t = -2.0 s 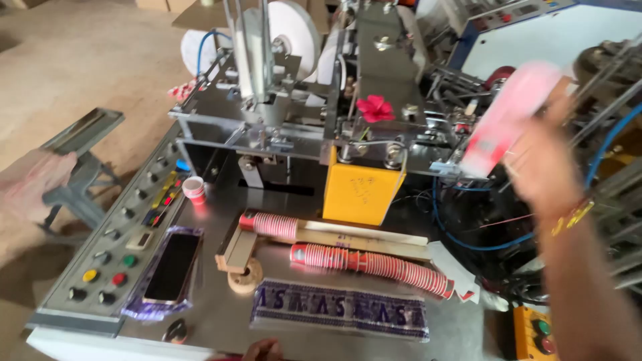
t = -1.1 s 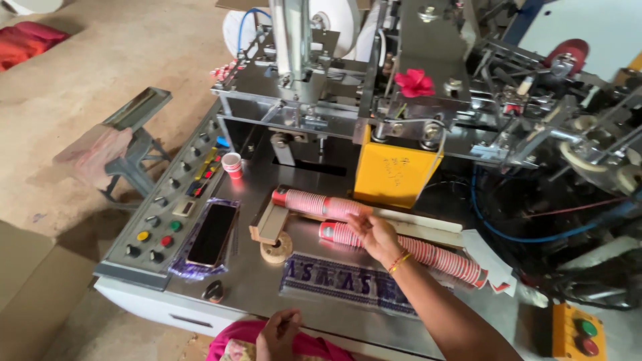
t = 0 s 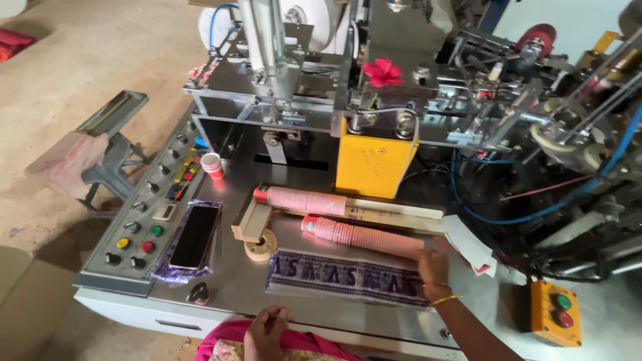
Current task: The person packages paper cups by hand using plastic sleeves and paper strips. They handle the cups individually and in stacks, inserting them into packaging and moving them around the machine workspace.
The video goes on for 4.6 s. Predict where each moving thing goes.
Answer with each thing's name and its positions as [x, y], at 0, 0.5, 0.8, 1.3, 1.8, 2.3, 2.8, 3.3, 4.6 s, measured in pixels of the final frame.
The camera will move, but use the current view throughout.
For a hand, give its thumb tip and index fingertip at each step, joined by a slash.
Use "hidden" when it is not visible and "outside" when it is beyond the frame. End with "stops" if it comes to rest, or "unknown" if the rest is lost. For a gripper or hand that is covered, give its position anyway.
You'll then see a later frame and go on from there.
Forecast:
long stack of red paper cups: [301, 202] [301, 202] [301, 202] [326, 203] [320, 202] [313, 202] stops
stack of red paper cups: [386, 242] [389, 235] [411, 217] [378, 211] [374, 209] [393, 214] stops
clear printed plastic sleeve: [346, 278] [346, 278] [346, 278] [346, 278] [346, 278] [346, 278] [323, 283] [334, 300] [378, 318]
left hand: [282, 313]/[284, 307] [284, 318]/[285, 312] [285, 315]/[287, 308] [286, 313]/[287, 307] [283, 313]/[286, 307] [284, 314]/[287, 308] [286, 305]/[292, 304] [294, 309]/[296, 313] [314, 313]/[312, 313]
right hand: [421, 247]/[436, 236] [426, 245]/[431, 232] [450, 230]/[459, 217] [399, 210]/[408, 202] [370, 217]/[372, 200] [358, 263]/[355, 253] [340, 294]/[344, 288] [362, 301]/[364, 291] [332, 328]/[342, 326]

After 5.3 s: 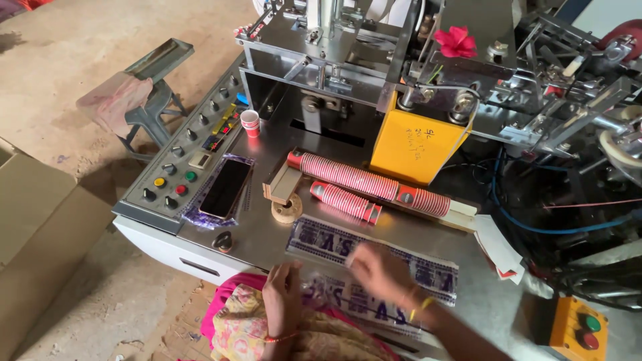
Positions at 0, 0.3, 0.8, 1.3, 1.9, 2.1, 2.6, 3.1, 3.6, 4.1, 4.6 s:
long stack of red paper cups: [344, 175] [339, 177] [335, 183] [294, 255] [279, 268] [278, 280] [283, 293] [303, 296] [295, 295] [281, 302] [277, 297]
clear printed plastic sleeve: [361, 303] [364, 299] [368, 289] [385, 294] [324, 255] [317, 259] [311, 256] [306, 223] [286, 217] [279, 291] [279, 298]
left hand: [294, 269]/[296, 265] [304, 293]/[306, 290] [309, 294]/[310, 294] [292, 267]/[295, 268] [249, 214]/[251, 209] [242, 208]/[249, 208] [246, 198]/[255, 204] [285, 219]/[290, 211] [272, 255]/[273, 241] [275, 331]/[272, 326] [351, 360]/[350, 349]
right hand: [354, 265]/[359, 262] [380, 198]/[380, 173] [344, 173]/[328, 175] [292, 221]/[276, 216] [282, 292]/[280, 243] [269, 293]/[267, 246] [269, 291]/[270, 252] [292, 272]/[287, 250] [302, 244]/[294, 246] [352, 359]/[347, 358] [312, 335]/[305, 310]

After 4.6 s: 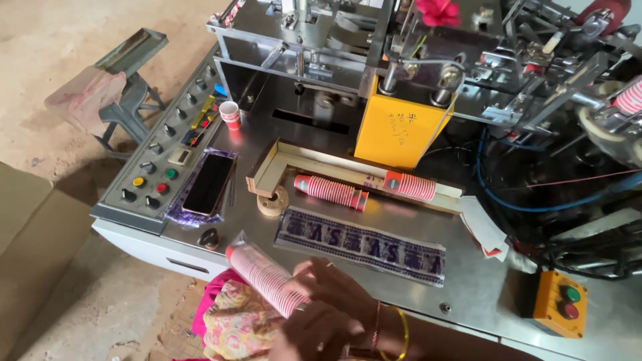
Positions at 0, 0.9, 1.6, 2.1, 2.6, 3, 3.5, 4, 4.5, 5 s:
long stack of red paper cups: [269, 281] [287, 279] hidden hidden [308, 306] [309, 276] [302, 277] [312, 255] [301, 257] [345, 290]
clear printed plastic sleeve: [269, 281] [287, 277] hidden hidden [308, 306] [310, 262] [303, 263] [309, 252] [289, 254] [344, 288]
left hand: [342, 335]/[340, 325] [266, 270]/[250, 253] [300, 255]/[294, 244] [298, 258]/[295, 251] [300, 259]/[299, 254] [301, 286]/[309, 282] [296, 277]/[295, 261] [276, 241]/[292, 210] [270, 269]/[275, 245] [337, 301]/[336, 278]
right hand: [303, 314]/[295, 291] [321, 264]/[315, 259] unknown

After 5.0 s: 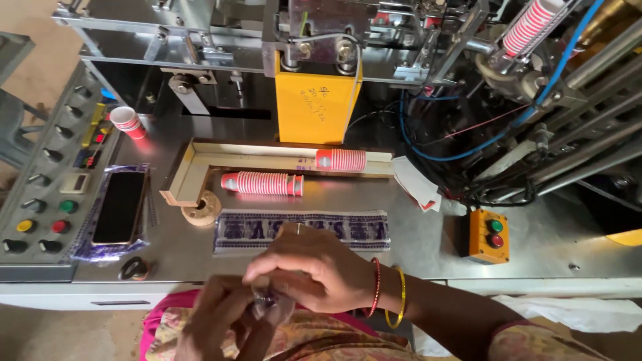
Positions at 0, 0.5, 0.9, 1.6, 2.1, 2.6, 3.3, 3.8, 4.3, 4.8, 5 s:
long stack of red paper cups: [271, 303] [266, 298] [255, 293] [239, 279] [27, 321] hidden hidden hidden hidden hidden hidden
short stack of red paper cups: [263, 183] [263, 183] [263, 183] [263, 183] [263, 183] [263, 183] [245, 190] [232, 312] [237, 322] stops
clear printed plastic sleeve: [269, 301] [266, 296] [255, 288] [242, 275] [27, 321] hidden hidden hidden hidden hidden hidden
left hand: [270, 313]/[265, 290] [245, 297]/[246, 275] [246, 307]/[254, 297] [199, 283]/[196, 274] outside [116, 307]/[109, 299] [225, 261]/[198, 245] [221, 306]/[223, 277] [238, 318]/[249, 294] [244, 325]/[252, 302] [243, 330]/[252, 306]
right hand: [268, 280]/[251, 280] [261, 278]/[246, 260] [263, 296]/[263, 291] [277, 283]/[289, 284] [277, 232]/[279, 228] [335, 183]/[339, 178] [276, 205]/[268, 197] [271, 311]/[254, 296] [249, 267]/[240, 233] [247, 283]/[252, 221] [242, 314]/[239, 243]

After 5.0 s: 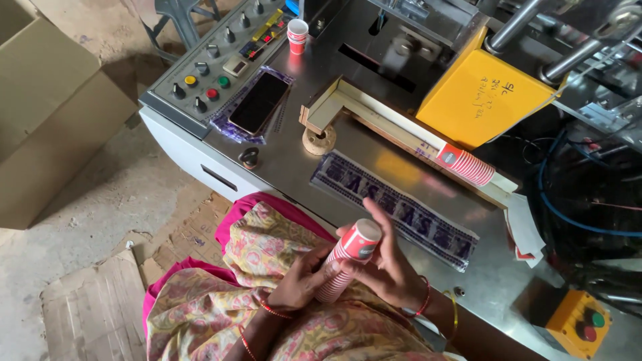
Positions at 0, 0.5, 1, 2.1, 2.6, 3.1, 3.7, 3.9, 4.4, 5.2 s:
stack of red paper cups: [465, 164] [465, 164] [465, 164] [465, 164] [465, 164] [465, 164] [441, 174] [365, 212] [338, 238] [354, 232]
short stack of red paper cups: [348, 259] [412, 204] [397, 222] [411, 225] [377, 240] [391, 115] [378, 109] stops
left hand: [338, 264]/[346, 250] [346, 282]/[351, 258] [356, 262]/[351, 228] [333, 253]/[333, 207] [320, 233]/[330, 202] [319, 231]/[325, 225] [333, 232]/[333, 222] [342, 230]/[339, 206] [331, 244]/[344, 228] [337, 248]/[332, 222]
right hand: [358, 253]/[384, 192] [396, 221]/[438, 174] [395, 228]/[453, 179] [374, 251]/[407, 187] [347, 277]/[377, 205] [398, 141]/[402, 98] [434, 189]/[439, 163] [374, 228]/[369, 194] [382, 199]/[387, 160] [369, 223]/[392, 178]

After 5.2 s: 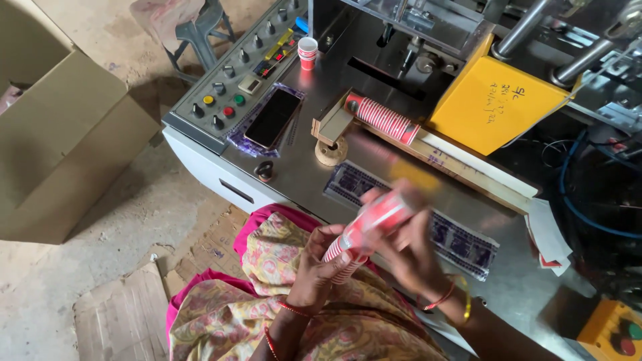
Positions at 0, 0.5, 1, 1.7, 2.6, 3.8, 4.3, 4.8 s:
stack of red paper cups: [361, 239] [359, 235] [418, 195] [391, 202] [412, 185] [439, 130] stops
left hand: [346, 255]/[341, 230] [333, 237]/[343, 232] [329, 220]/[347, 224] [307, 221]/[345, 226] [332, 223]/[342, 226] unknown
right hand: [375, 228]/[396, 184] [365, 238]/[400, 185] [388, 214]/[445, 174] [372, 225]/[430, 169] [396, 203]/[456, 153] outside outside outside

